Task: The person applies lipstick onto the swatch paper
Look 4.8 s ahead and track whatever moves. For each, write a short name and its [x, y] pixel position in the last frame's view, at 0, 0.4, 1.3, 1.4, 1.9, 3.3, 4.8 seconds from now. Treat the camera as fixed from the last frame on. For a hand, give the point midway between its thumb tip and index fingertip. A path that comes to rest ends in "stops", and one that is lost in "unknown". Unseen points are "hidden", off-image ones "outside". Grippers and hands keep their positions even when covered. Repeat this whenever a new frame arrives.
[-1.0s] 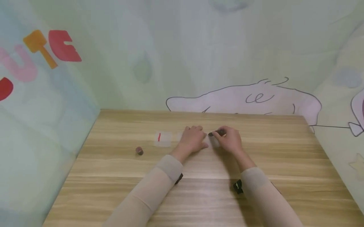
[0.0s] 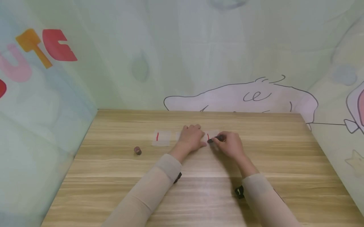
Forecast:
dark lipstick tube: [217, 139] [218, 137] [216, 129] [215, 127] [205, 125] [196, 125] [193, 126]
left hand: [199, 139] [198, 139] [193, 128] [192, 127] [191, 126] [185, 124] [179, 125]
right hand: [207, 139] [209, 136] [207, 128] [206, 126] [198, 124] [187, 126] [185, 126]

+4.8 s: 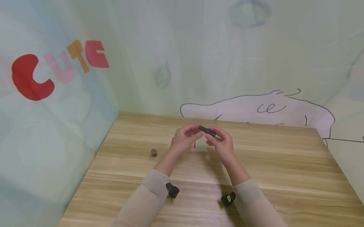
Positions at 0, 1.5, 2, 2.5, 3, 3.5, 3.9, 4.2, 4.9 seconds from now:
dark lipstick tube: [208, 131] [208, 131] [209, 131] [210, 130] [213, 129] [207, 135] [203, 139] [202, 139] [201, 142]
dark lipstick cap: [154, 153] [148, 148] [149, 149] [158, 141] [173, 136] [184, 140] [187, 141] [186, 141] [191, 143]
left hand: [194, 130] [151, 149] [151, 150] [158, 142] [171, 137] [181, 141] [183, 143] [183, 144] [188, 145]
right hand: [200, 132] [201, 132] [202, 132] [203, 130] [206, 129] [200, 134] [196, 139] [195, 139] [191, 143]

